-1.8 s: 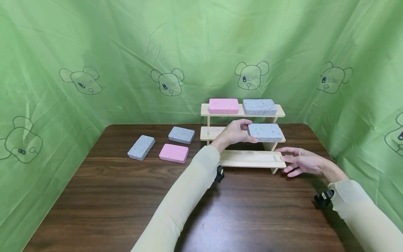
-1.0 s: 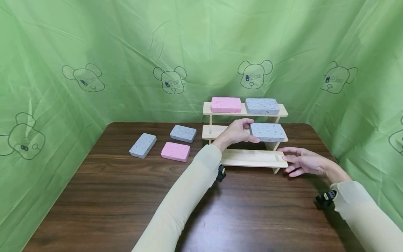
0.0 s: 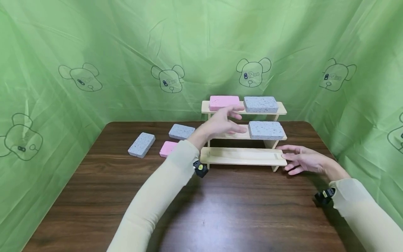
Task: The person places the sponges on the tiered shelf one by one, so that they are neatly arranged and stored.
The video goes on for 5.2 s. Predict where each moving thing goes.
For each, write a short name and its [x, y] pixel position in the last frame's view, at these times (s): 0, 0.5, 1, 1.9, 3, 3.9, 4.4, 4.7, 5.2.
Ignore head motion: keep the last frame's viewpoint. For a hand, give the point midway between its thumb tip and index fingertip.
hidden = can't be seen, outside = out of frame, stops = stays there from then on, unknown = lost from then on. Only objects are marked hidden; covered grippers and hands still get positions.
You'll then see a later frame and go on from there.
left hand: [245, 119] [216, 110] [187, 116] [161, 141] [167, 150] [165, 152] [166, 152] [166, 152] [163, 150]

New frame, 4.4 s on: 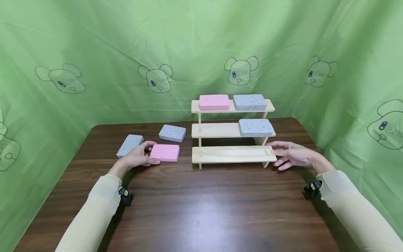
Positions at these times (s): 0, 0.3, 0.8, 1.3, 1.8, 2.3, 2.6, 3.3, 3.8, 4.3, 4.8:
pink sponge: [164, 152] [164, 151] [162, 150] [162, 150] [159, 152] [161, 150] [164, 146] [181, 145] [191, 135] [198, 132] [209, 124]
left hand: [157, 154] [156, 153] [153, 152] [153, 152] [150, 152] [152, 151] [154, 149] [171, 146] [181, 137] [186, 132] [196, 123]

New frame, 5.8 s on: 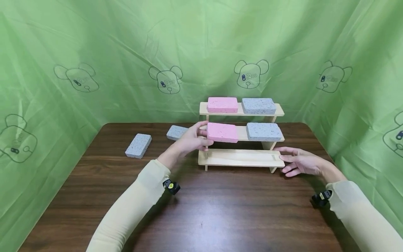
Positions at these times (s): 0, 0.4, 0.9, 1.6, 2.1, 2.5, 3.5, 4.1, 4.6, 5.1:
left hand: [210, 131] [213, 133] [213, 131] [211, 131] [192, 133] [153, 138] [127, 147] [134, 144] [136, 147] [136, 146]

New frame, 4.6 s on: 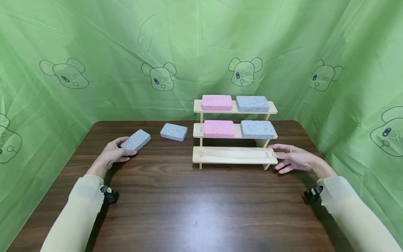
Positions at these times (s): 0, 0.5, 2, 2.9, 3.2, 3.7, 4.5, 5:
blue speckled sponge: [136, 141] [136, 141] [137, 142] [159, 149] [170, 152] [181, 156] [194, 161] [209, 158]
left hand: [129, 146] [129, 145] [130, 146] [148, 150] [158, 152] [170, 155] [183, 162] [198, 158]

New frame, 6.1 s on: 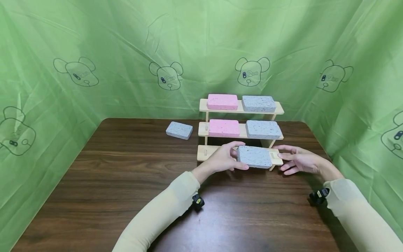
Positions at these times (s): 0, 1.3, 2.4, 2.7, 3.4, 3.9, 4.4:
left hand: [247, 156] [251, 157] [246, 156] [229, 146] [179, 118] [169, 128] [168, 129]

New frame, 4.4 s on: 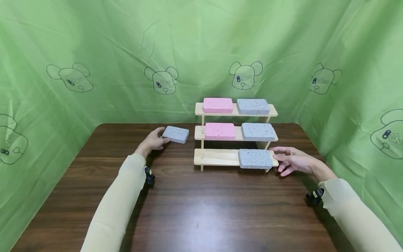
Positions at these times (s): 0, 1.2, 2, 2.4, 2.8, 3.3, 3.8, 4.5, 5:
blue speckled sponge: [176, 134] [182, 137] [182, 137] [182, 137] [183, 137] [180, 137] [172, 132] [192, 144] [212, 156]
left hand: [164, 133] [169, 140] [169, 137] [171, 137] [173, 139] [170, 140] [161, 136] [178, 147] [199, 156]

